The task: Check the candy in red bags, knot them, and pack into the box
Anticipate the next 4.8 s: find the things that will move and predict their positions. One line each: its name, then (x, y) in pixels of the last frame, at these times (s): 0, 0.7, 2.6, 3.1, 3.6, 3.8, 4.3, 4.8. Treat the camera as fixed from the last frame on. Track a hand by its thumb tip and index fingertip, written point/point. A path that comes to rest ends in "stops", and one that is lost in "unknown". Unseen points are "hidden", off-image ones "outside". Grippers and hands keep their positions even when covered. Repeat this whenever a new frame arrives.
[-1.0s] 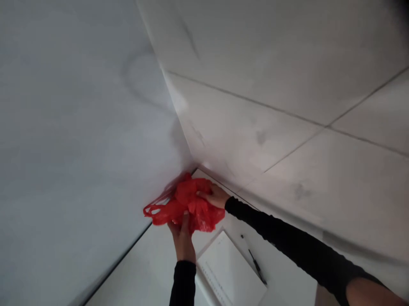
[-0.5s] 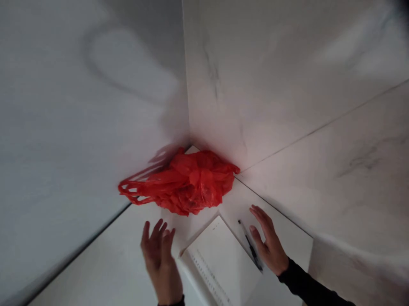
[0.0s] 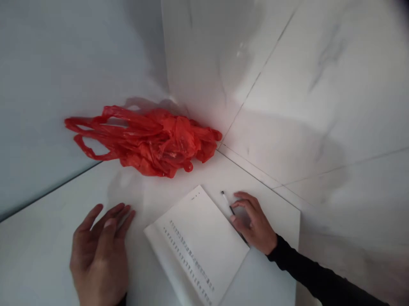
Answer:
red plastic bag of candy: hidden hidden (159, 148) (187, 150) hidden hidden hidden hidden
right hand: (233, 217)/(234, 208) (258, 246)/(253, 232) (154, 125)/(157, 117) (177, 113)/(178, 103) unknown

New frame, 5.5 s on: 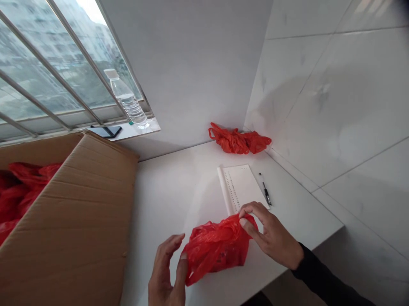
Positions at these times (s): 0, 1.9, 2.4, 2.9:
red plastic bag of candy: (219, 247) (230, 241) (219, 256) (223, 265)
right hand: (243, 221)/(240, 220) (274, 207)/(269, 208) (261, 264)/(251, 253) (247, 279)/(240, 281)

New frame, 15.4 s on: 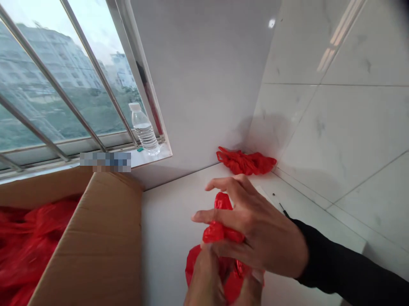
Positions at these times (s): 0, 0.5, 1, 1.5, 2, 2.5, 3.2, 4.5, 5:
red plastic bag of candy: (225, 270) (234, 264) (226, 260) (228, 259) (226, 261) (224, 255) (208, 235) (210, 237) (214, 241)
right hand: (208, 250)/(197, 226) (229, 223)/(221, 221) (232, 252)/(229, 241) (224, 216)/(213, 219) (219, 221)/(223, 233) (221, 210)/(224, 217) (249, 205)/(243, 210) (234, 206)/(225, 210) (229, 214)/(222, 203)

